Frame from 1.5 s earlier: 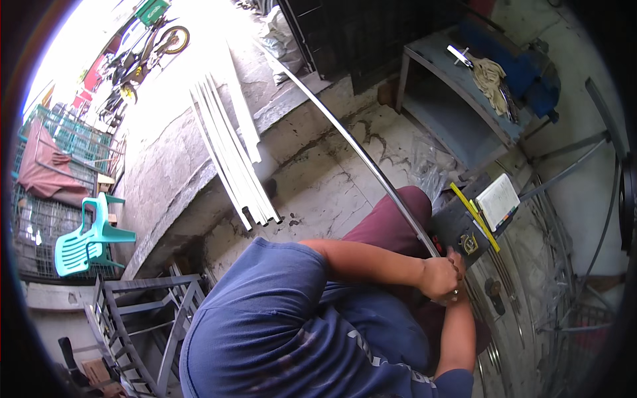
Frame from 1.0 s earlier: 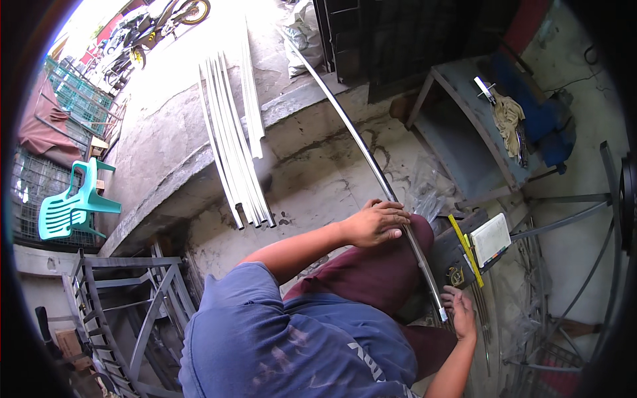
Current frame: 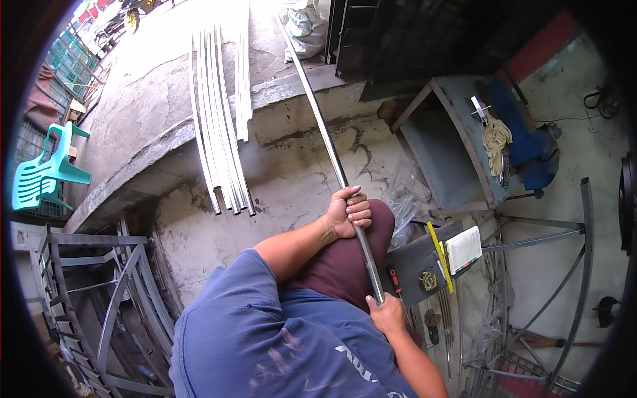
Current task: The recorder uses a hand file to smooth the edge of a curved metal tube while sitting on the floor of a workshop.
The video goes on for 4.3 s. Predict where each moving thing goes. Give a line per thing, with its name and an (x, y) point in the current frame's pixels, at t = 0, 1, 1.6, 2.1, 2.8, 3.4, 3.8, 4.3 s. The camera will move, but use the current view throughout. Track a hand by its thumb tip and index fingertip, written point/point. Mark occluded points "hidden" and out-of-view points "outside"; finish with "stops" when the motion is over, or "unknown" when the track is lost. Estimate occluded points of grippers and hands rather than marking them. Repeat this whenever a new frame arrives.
long shiny metal tube: (333, 159) (294, 151) (265, 157) (235, 134) (222, 140) hidden hidden hidden
shiny steel tube: hidden hidden hidden hidden hidden (244, 86) (244, 86) (249, 74)
left hand: (359, 185)/(347, 203) (320, 175)/(311, 188) (296, 195)/(295, 210) (255, 154)/(249, 157) (243, 166)/(239, 164) (229, 155)/(193, 148) (251, 148)/(235, 133) (257, 121)/(250, 116)
right hand: (368, 297)/(377, 303) (345, 280)/(354, 287) (304, 252)/(318, 239) (406, 305)/(411, 301) (415, 343)/(422, 345) (414, 341)/(418, 346) (414, 338)/(417, 345) (411, 345)/(414, 350)

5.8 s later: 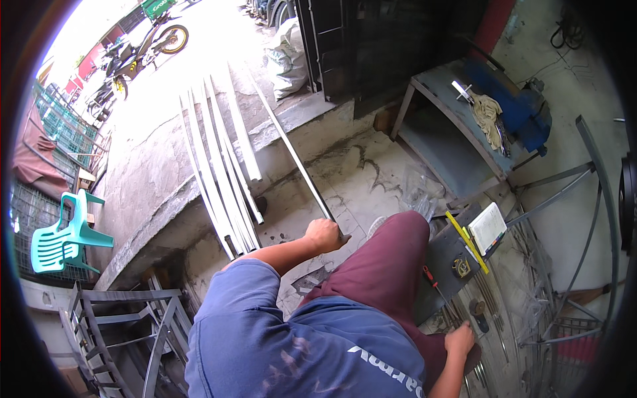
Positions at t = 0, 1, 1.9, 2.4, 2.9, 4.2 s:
shiny steel tube: (291, 151) (315, 139) (470, 234) (484, 257) (481, 261) (476, 267)
hand file with red and black handle: (435, 285) (435, 285) (510, 323) (521, 339) (521, 342) (491, 328)
left hand: (351, 238)/(329, 239) (326, 219)/(330, 211) (458, 290)/(463, 273) (455, 283)/(465, 271) (452, 282)/(463, 271) (448, 279)/(462, 271)
right hand: (454, 330)/(464, 325) (423, 291)/(430, 278) (498, 316)/(509, 317) (516, 343)/(509, 335) (513, 341)/(511, 336) (485, 322)/(489, 323)

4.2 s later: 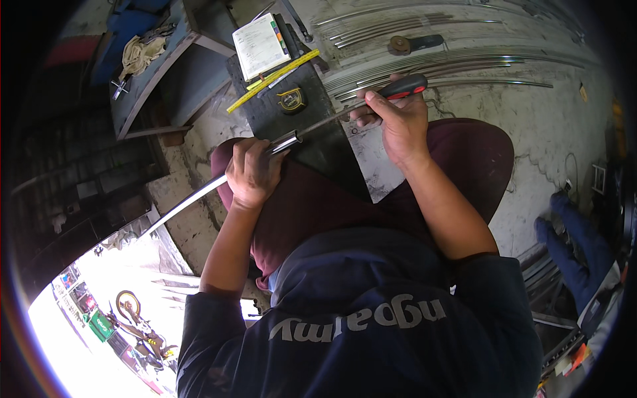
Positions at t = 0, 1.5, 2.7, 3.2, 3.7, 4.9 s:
shiny steel tube: (210, 187) (210, 188) (198, 191) stops
hand file with red and black handle: (370, 99) (337, 117) (359, 103) (360, 99) (345, 111) (357, 108)
right hand: (370, 92)/(384, 77) (343, 109)/(340, 116) (368, 90)/(372, 87) (369, 88)/(370, 86) (361, 96)/(363, 93) (362, 96)/(361, 97)

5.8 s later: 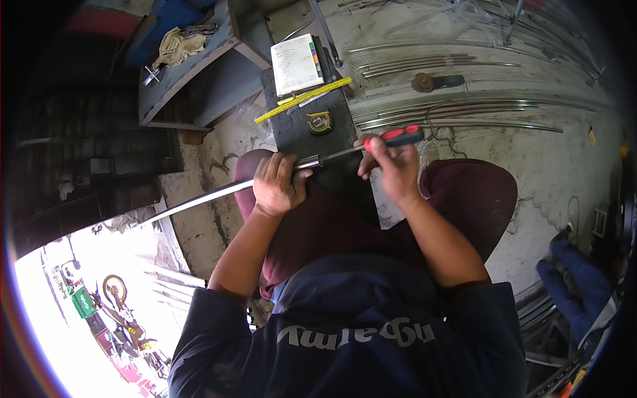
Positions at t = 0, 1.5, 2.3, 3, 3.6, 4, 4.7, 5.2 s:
hand file with red and black handle: (367, 145) (382, 139) (383, 140) (374, 142) (397, 133) (363, 150) (392, 136) (396, 133)
right hand: (385, 132)/(386, 131) (389, 131)/(390, 133) (389, 131)/(390, 129) (388, 131)/(390, 127) (398, 128)/(398, 127) (380, 139)/(379, 138) (395, 130)/(396, 127) (398, 129)/(402, 126)

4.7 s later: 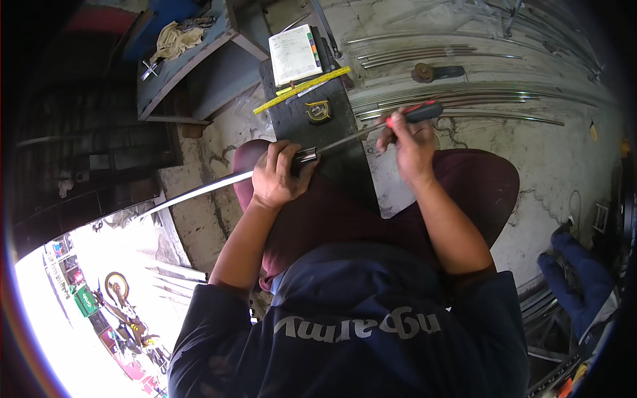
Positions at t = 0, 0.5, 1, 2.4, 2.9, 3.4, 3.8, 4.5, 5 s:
shiny steel tube: (219, 184) (220, 182) (220, 184) (217, 184) (216, 184) (201, 190) (203, 193) (210, 187) (203, 192)
hand file with red and black handle: (387, 122) (391, 120) (393, 118) (382, 123) (378, 125) (372, 126) (386, 139) (325, 142) (334, 153)
left hand: (310, 162)/(297, 148) (306, 159)/(297, 148) (307, 161)/(297, 147) (306, 161)/(290, 161) (306, 153)/(293, 169) (306, 146)/(293, 169) (302, 142)/(292, 161) (306, 146)/(303, 152) (318, 150)/(314, 151)
right hand: (390, 117)/(391, 114) (393, 115)/(398, 113) (393, 113)/(395, 111) (382, 120)/(388, 115) (378, 122)/(379, 119) (386, 114)/(385, 115) (363, 134)/(365, 138) (314, 151)/(331, 139) (324, 166)/(329, 164)

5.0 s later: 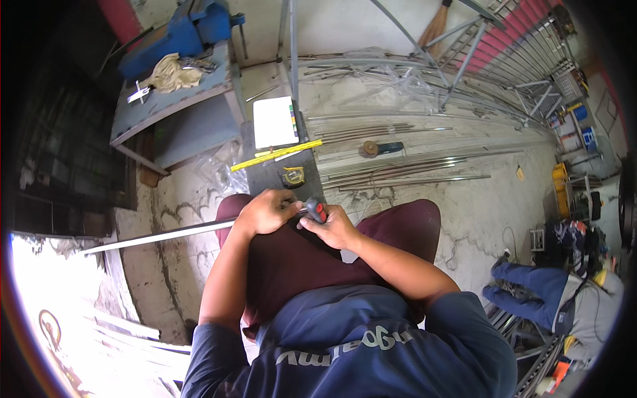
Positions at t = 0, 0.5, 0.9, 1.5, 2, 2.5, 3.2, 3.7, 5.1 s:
shiny steel tube: (184, 232) (181, 231) (181, 233) (184, 230) (181, 228) (180, 229) (179, 229) (165, 232) (183, 252)
hand file with red and black handle: (313, 211) (306, 212) (316, 216) (352, 220) (350, 217) (341, 220) (369, 200) (293, 199) (465, 165)
left hand: (302, 206)/(294, 208) (294, 214)/(295, 206) (301, 216)/(299, 204) (310, 210)/(302, 201) (316, 208)/(307, 199) (314, 209)/(307, 200) (314, 208)/(303, 199) (233, 219)/(218, 207) (147, 250)/(156, 254)
right hand: (304, 221)/(306, 220) (299, 231)/(294, 220) (311, 233)/(302, 223) (337, 229)/(328, 204) (332, 224)/(322, 204) (325, 225)/(318, 206) (351, 207)/(342, 203) (290, 213)/(282, 199) (477, 179)/(480, 171)

